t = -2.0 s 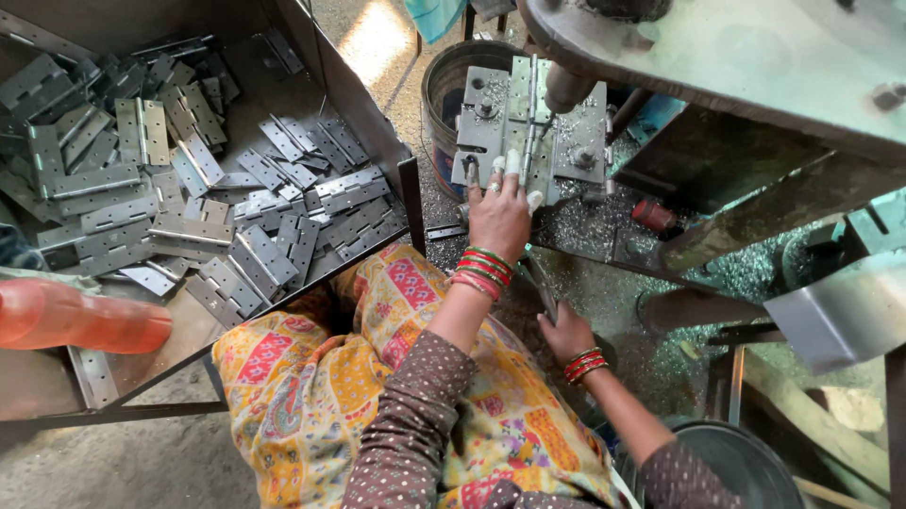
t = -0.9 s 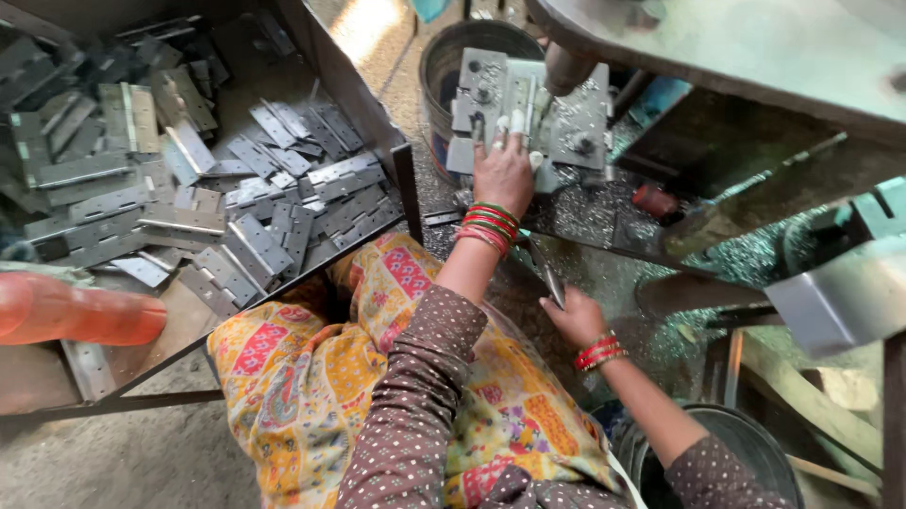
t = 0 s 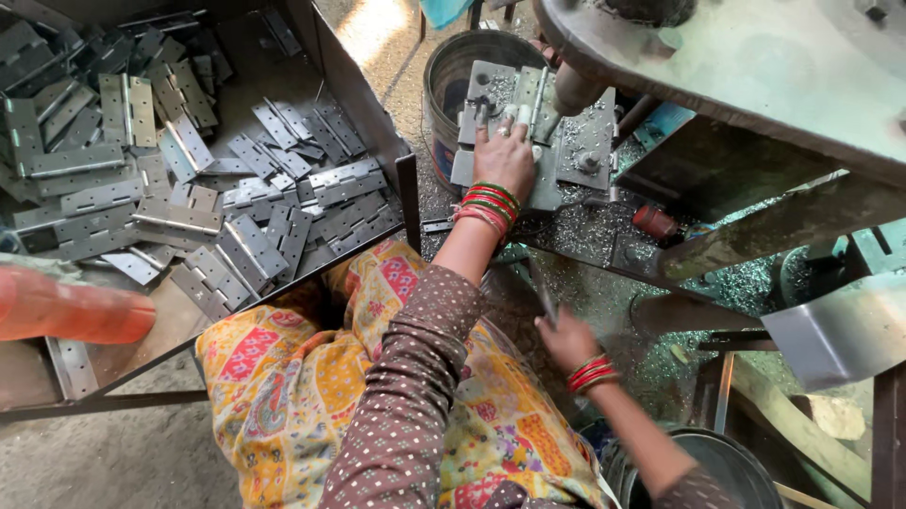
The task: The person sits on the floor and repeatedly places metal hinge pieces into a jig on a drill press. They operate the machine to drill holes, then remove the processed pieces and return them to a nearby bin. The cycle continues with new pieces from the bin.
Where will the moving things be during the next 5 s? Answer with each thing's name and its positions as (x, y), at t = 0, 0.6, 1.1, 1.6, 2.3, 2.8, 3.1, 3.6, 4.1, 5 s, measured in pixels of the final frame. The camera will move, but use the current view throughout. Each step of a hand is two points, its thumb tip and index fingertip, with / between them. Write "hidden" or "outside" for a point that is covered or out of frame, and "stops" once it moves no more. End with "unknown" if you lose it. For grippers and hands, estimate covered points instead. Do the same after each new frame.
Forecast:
steel hinge with greenish tint: (534, 106) (535, 191) (528, 164) (502, 165) (530, 164) (536, 163) (531, 136) (537, 126) (537, 115) (537, 107)
metal drill press lever: (545, 297) (562, 284) (557, 287) (557, 286) (550, 296) (548, 300) (561, 276) (564, 282) (561, 282) (569, 298)
left hand: (526, 152)/(523, 146) (530, 233)/(529, 212) (549, 174)/(543, 171) (509, 190)/(476, 166) (525, 203)/(521, 190) (524, 200)/(520, 192) (530, 177)/(525, 170) (532, 179)/(529, 173) (526, 172)/(524, 165) (265, 271)/(239, 263)
right hand: (537, 317)/(560, 313) (546, 303)/(574, 305) (546, 304)/(571, 307) (545, 303)/(570, 306) (539, 318)/(561, 319) (534, 318)/(554, 315) (551, 305)/(578, 305) (554, 310)/(580, 309) (551, 310)/(579, 310) (555, 320)/(582, 329)

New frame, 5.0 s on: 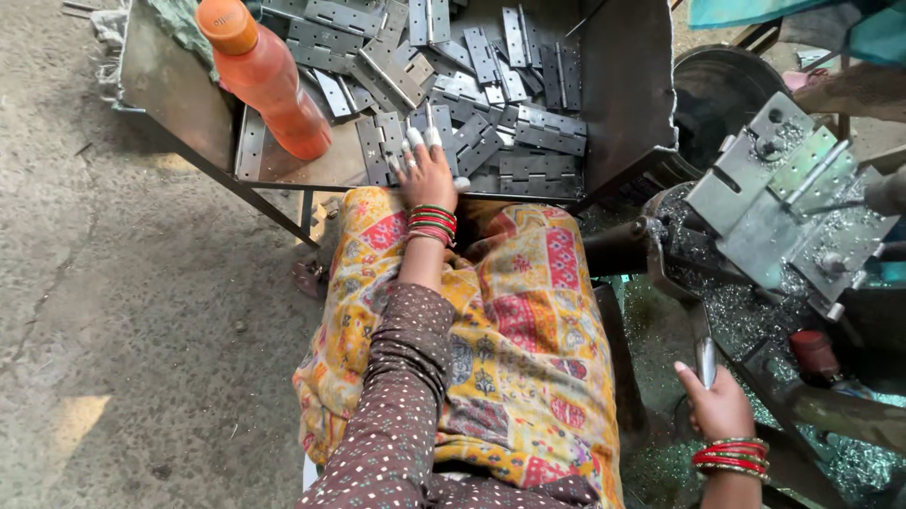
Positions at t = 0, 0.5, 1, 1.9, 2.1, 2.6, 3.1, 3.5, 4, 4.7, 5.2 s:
grey steel hinge: (474, 141) (471, 138) (493, 133) (702, 196) (716, 198) (760, 235) (769, 224) (760, 234) (784, 206) (803, 175) (797, 181)
metal drill press lever: (704, 356) (696, 357) (696, 347) (686, 342) (691, 346) (689, 344) (679, 345) (662, 356) (667, 351) (685, 346) (686, 345)
left hand: (446, 163)/(431, 143) (475, 163)/(478, 145) (484, 155)/(475, 139) (753, 238)/(740, 186) (760, 263)/(763, 230) (767, 301)/(750, 246) (765, 265)/(750, 233) (739, 261)/(734, 247) (746, 244)/(740, 233) (758, 216)/(753, 210) (755, 230)/(745, 227)
right hand: (677, 366)/(695, 390) (671, 366)/(682, 385) (670, 356)/(687, 378) (665, 352)/(686, 368) (667, 354)/(689, 372) (667, 354)/(688, 371) (658, 357)/(676, 375) (646, 363)/(667, 375) (648, 356)/(669, 369) (661, 359)/(681, 376) (663, 356)/(681, 371)

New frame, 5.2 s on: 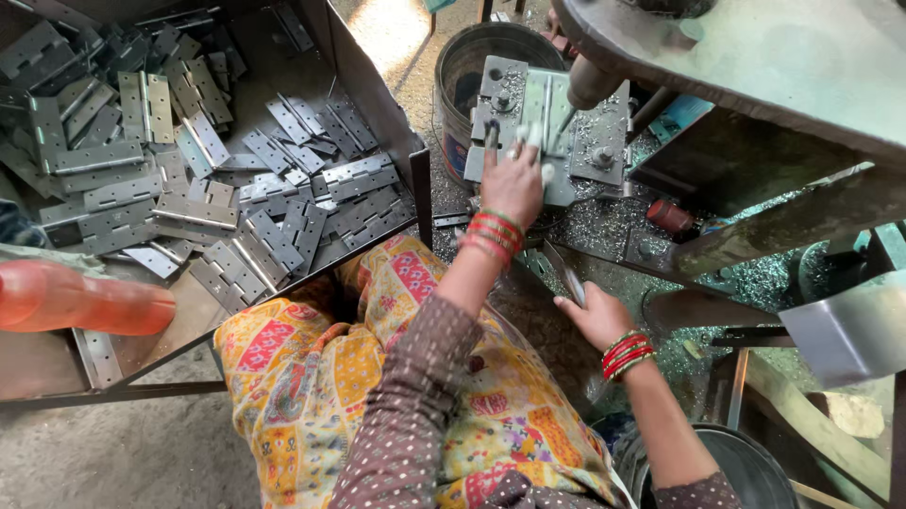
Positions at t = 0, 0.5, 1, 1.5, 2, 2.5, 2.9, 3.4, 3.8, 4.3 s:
grey steel hinge: (546, 116) (566, 190) (501, 156) (549, 171) (545, 157) (547, 160) (547, 133) (552, 115) (558, 106) (538, 111)
metal drill press lever: (572, 283) (570, 280) (571, 282) (574, 285) (563, 291) (556, 296) (559, 296) (561, 294) (581, 281) (590, 295)
left hand: (537, 172)/(535, 172) (554, 208)/(557, 199) (535, 172)/(536, 147) (559, 209)/(538, 189) (551, 184)/(536, 170) (546, 199)/(534, 183) (556, 165)/(537, 149) (546, 167)/(543, 160) (548, 163)/(545, 160) (474, 226)/(464, 203)
right hand: (559, 304)/(585, 306) (556, 300)/(584, 301) (556, 301)/(583, 306) (558, 302)/(586, 306) (552, 309)/(578, 309) (546, 320)/(563, 319) (551, 309)/(573, 310) (553, 311)/(575, 308) (569, 306)/(596, 305) (576, 314)/(604, 323)

